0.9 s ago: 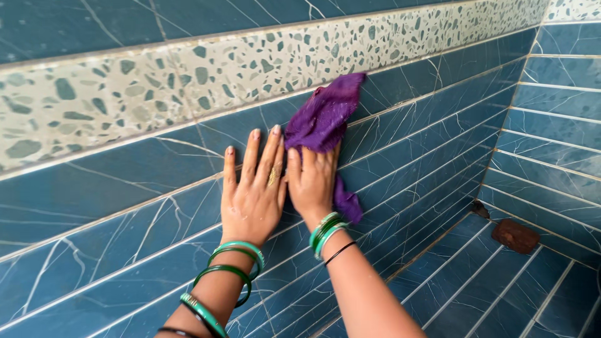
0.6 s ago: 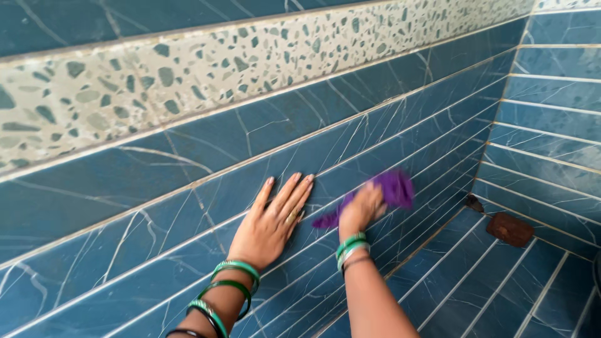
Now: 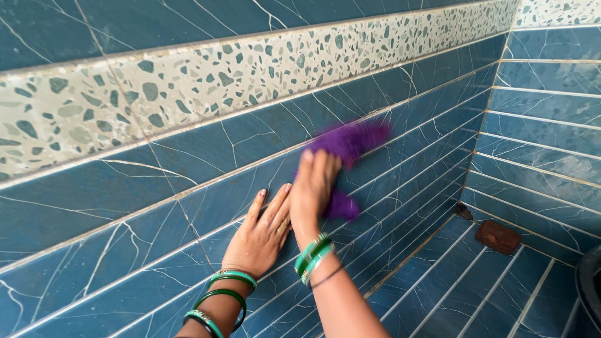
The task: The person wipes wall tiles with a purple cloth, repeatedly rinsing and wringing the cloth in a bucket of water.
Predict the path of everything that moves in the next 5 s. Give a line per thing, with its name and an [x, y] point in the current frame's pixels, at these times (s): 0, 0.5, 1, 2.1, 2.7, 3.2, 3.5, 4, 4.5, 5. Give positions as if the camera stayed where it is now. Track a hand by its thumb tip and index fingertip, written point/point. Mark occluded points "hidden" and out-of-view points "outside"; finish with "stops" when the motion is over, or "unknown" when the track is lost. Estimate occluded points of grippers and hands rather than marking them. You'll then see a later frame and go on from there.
purple cloth: [342, 158] [398, 189] [347, 172] [342, 230] [336, 308] [407, 217] [366, 296] [399, 223] [349, 312] [314, 314]
left hand: [289, 231]/[297, 195] [296, 226]/[300, 190] [297, 227]/[304, 193] [318, 228]/[328, 193] [321, 250]/[337, 220] [322, 250]/[337, 221] [321, 253]/[337, 226] [324, 268]/[341, 242] [315, 292]/[327, 263] [285, 324]/[304, 279]
right hand: [309, 156]/[311, 159] [380, 177]/[387, 178] [316, 161]/[328, 154] [326, 229]/[334, 223] [343, 287]/[342, 296] [398, 213]/[400, 214] [362, 282]/[359, 286] [395, 217]/[397, 216] [343, 303]/[330, 303] [317, 277]/[307, 286]

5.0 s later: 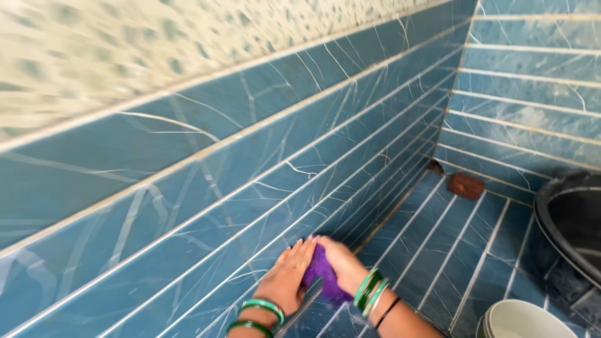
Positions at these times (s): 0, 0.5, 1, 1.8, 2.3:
purple cloth: [323, 272] [291, 268] [201, 293] outside hidden
left hand: [294, 286]/[310, 239] [299, 267]/[276, 208] [178, 253]/[175, 238] unknown
right hand: [321, 236]/[311, 246] [279, 209]/[267, 225] [229, 298]/[230, 276] unknown

